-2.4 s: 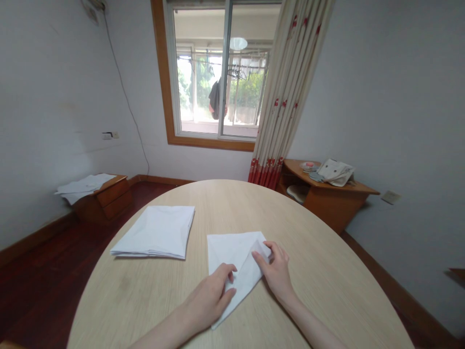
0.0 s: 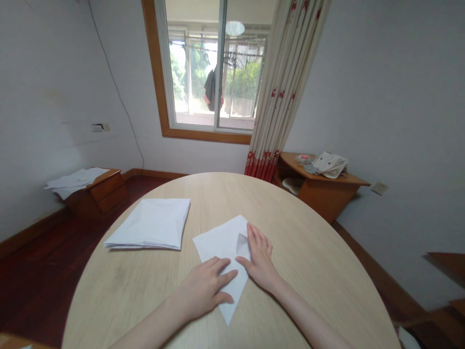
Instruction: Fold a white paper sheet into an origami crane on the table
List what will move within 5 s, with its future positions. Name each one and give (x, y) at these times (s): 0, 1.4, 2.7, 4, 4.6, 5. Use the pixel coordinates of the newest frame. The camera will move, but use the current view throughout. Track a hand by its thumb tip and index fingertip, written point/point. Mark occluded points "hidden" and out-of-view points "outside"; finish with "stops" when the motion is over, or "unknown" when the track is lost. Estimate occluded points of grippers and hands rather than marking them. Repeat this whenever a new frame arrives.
left hand: (233, 303)/(238, 273) (224, 273)/(233, 265) (224, 274)/(232, 266) unknown
right hand: (238, 254)/(248, 224) (243, 258)/(247, 265) (242, 266)/(245, 277) (238, 315)/(242, 324) (238, 266)/(234, 268) (239, 257)/(228, 246)

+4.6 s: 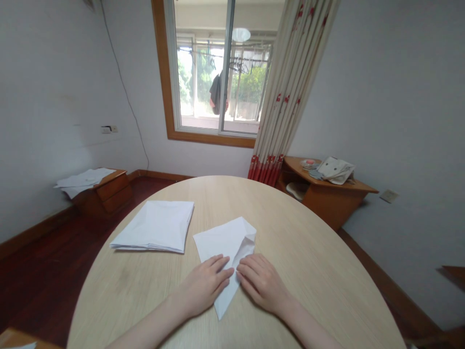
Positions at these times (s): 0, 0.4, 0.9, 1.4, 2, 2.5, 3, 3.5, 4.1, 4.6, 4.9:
white origami paper sheet: (227, 255) (226, 254) (231, 254) (233, 253) (236, 254) (235, 253) (233, 255) (231, 259) (228, 263) (230, 265) (228, 270)
left hand: (228, 280)/(235, 271) (233, 294)/(234, 273) (229, 297)/(238, 266) (223, 310)/(245, 289) (229, 293)/(243, 290) (229, 276)/(222, 284) (233, 286)/(229, 280) (227, 269)/(229, 265) (229, 269)/(226, 273) (225, 266)/(220, 276) (224, 268)/(217, 277)
right hand: (241, 272)/(237, 274) (243, 263)/(232, 252) (253, 262)/(243, 262) (264, 272)/(253, 274) (259, 281)/(250, 284) (260, 271)/(257, 280) (260, 263)/(266, 277) (262, 259)/(266, 269) (259, 260)/(265, 263) (268, 276)/(274, 274) (271, 278)/(279, 278)

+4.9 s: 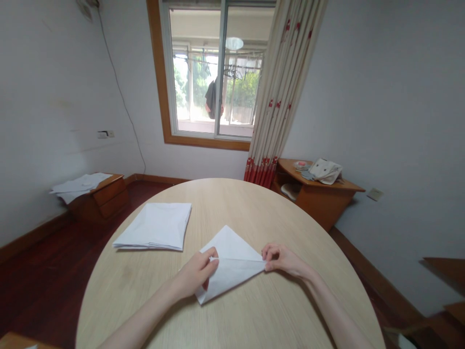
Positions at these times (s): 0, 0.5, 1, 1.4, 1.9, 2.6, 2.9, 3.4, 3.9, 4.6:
white origami paper sheet: (224, 263) (219, 265) (215, 273) (213, 275) (213, 283) (213, 294) (214, 297) (220, 303) stops
left hand: (220, 260)/(213, 269) (220, 267)/(212, 273) (227, 284)/(215, 287) (221, 290)/(235, 295) (228, 271)/(228, 299) (234, 311)/(241, 304) (232, 311)/(243, 301) (234, 318)/(248, 302) stops
right hand: (262, 269)/(270, 269) (258, 268)/(258, 265) (252, 271)/(255, 279) (245, 277)/(250, 284) (244, 278)/(247, 282) (244, 288)/(245, 285) (244, 285)/(246, 282) (248, 282)/(249, 282) stops

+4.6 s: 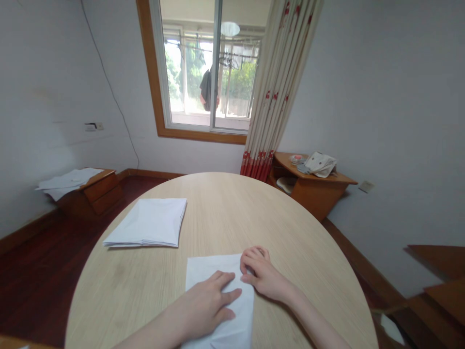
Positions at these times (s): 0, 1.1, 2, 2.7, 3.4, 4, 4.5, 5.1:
white origami paper sheet: (219, 300) (218, 297) (218, 297) (217, 297) (217, 297) (215, 295) (214, 291) (213, 289)
left hand: (232, 318)/(245, 294) (232, 306)/(244, 290) (230, 307)/(242, 290) (229, 307)/(241, 291) (230, 306)/(242, 291) (227, 297)/(240, 291) (224, 295)/(235, 283) (228, 296)/(232, 283)
right hand: (245, 276)/(246, 276) (242, 272)/(242, 265) (243, 281)/(257, 283) (248, 251)/(254, 259) (249, 244)/(252, 253) (245, 267)/(251, 276) (243, 270)/(239, 270) (241, 262)/(238, 273)

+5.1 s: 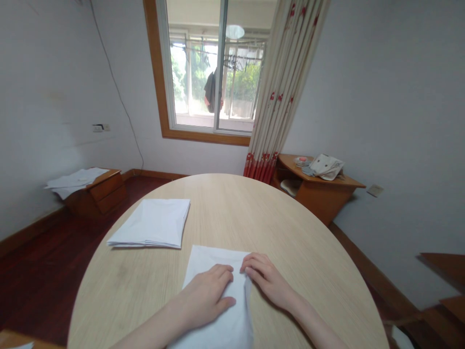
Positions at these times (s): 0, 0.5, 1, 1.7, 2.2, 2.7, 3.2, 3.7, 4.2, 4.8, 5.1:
white origami paper sheet: (216, 293) (223, 293) (226, 290) (236, 277) (237, 269) (238, 260) (238, 257) (238, 255) (240, 251) (240, 254) (240, 255)
left hand: (231, 300)/(235, 287) (239, 328)/(234, 283) (229, 295)/(235, 277) (234, 313)/(239, 279) (234, 333)/(238, 274) (226, 293)/(233, 268) (228, 282)/(234, 268) (228, 285)/(235, 273) (219, 282)/(221, 288) (216, 278)/(212, 285) (215, 283)/(214, 283)
right hand: (245, 266)/(242, 276) (244, 279)/(250, 278) (245, 292)/(251, 277) (260, 273)/(257, 267) (255, 274)/(241, 275) (247, 276)/(236, 267) (253, 325)/(233, 271) (246, 308)/(233, 285) (250, 267)/(254, 284) (255, 257)/(262, 271) (255, 262)/(258, 272)

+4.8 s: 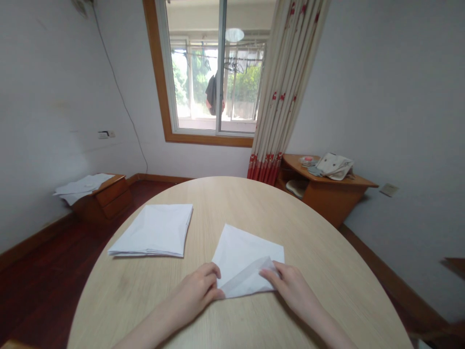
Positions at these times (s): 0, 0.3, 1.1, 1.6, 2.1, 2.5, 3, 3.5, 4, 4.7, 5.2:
white origami paper sheet: (246, 264) (246, 265) (246, 268) (245, 269) (241, 272) (235, 279) (232, 278) stops
left hand: (221, 291)/(217, 299) (220, 296)/(219, 296) (222, 299)/(222, 306) (224, 294)/(233, 290) (236, 333)/(245, 291) (242, 344)/(253, 304) (241, 335)/(249, 301) (231, 310)/(243, 293) (229, 309)/(242, 291) (229, 310)/(240, 299) (232, 309)/(242, 297)
right hand: (262, 267)/(271, 283) (262, 273)/(266, 284) (265, 272)/(266, 277) (266, 275)/(266, 277) (264, 268)/(263, 274) (262, 266)/(260, 265) (257, 274)/(248, 260) (246, 296)/(237, 273) (248, 292)/(238, 270) (249, 290)/(239, 261) (250, 284)/(240, 257)

